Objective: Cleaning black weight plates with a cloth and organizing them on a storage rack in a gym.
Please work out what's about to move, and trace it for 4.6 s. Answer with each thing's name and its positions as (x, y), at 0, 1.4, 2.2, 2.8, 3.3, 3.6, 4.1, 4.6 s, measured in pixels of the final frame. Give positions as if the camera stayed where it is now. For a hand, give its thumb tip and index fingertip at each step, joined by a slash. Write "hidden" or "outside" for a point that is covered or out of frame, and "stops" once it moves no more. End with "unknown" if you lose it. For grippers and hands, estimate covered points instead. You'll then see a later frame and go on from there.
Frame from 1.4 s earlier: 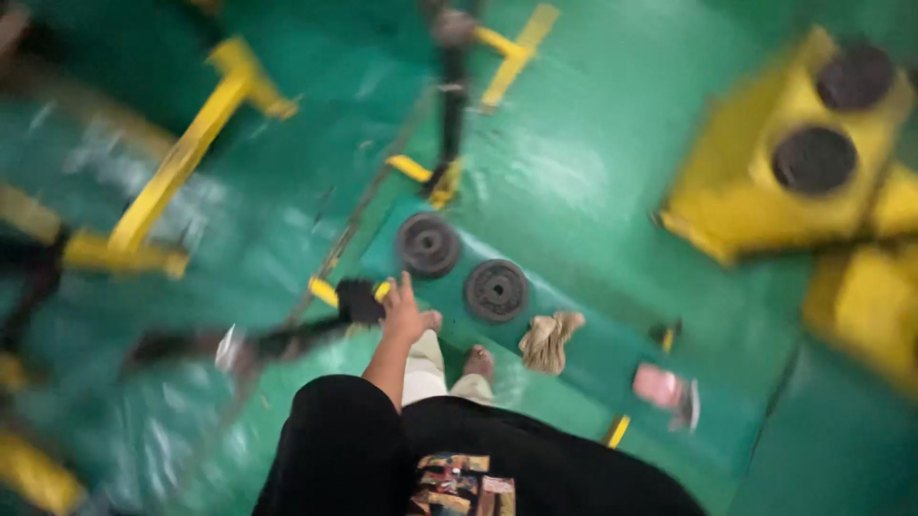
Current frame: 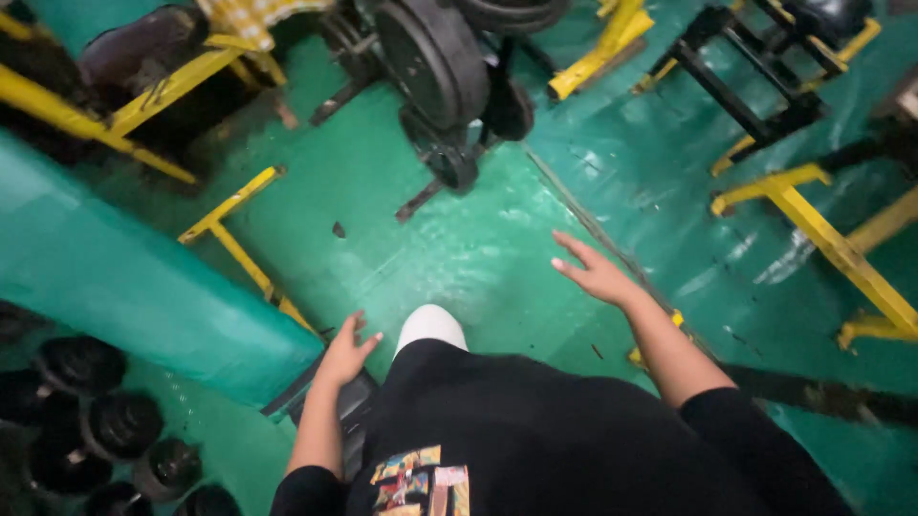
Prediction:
left hand: (378, 335)/(358, 311) outside outside outside outside outside outside outside
right hand: (555, 269)/(553, 243) outside outside outside outside outside outside outside

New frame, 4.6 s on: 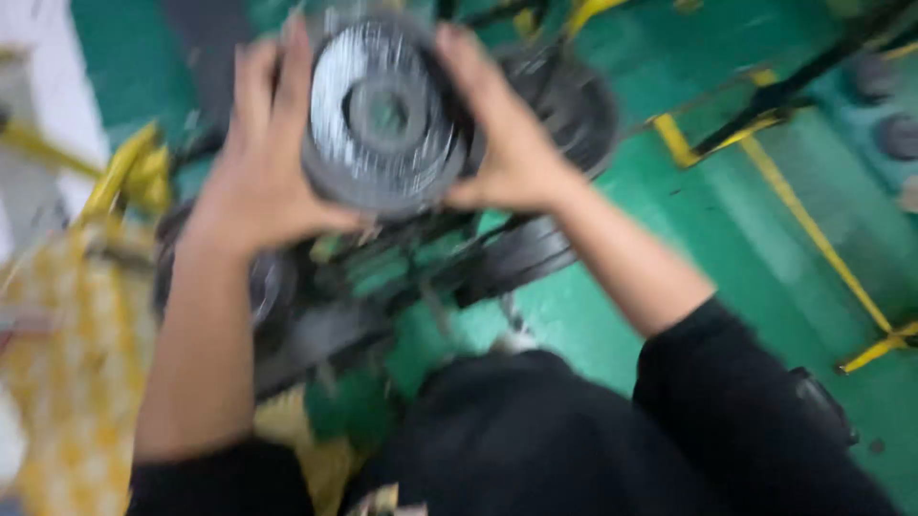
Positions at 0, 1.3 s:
small black weight plates held as one stack: (384, 115) outside
left hand: (371, 219)/(304, 29) outside
right hand: (441, 198)/(447, 44) outside

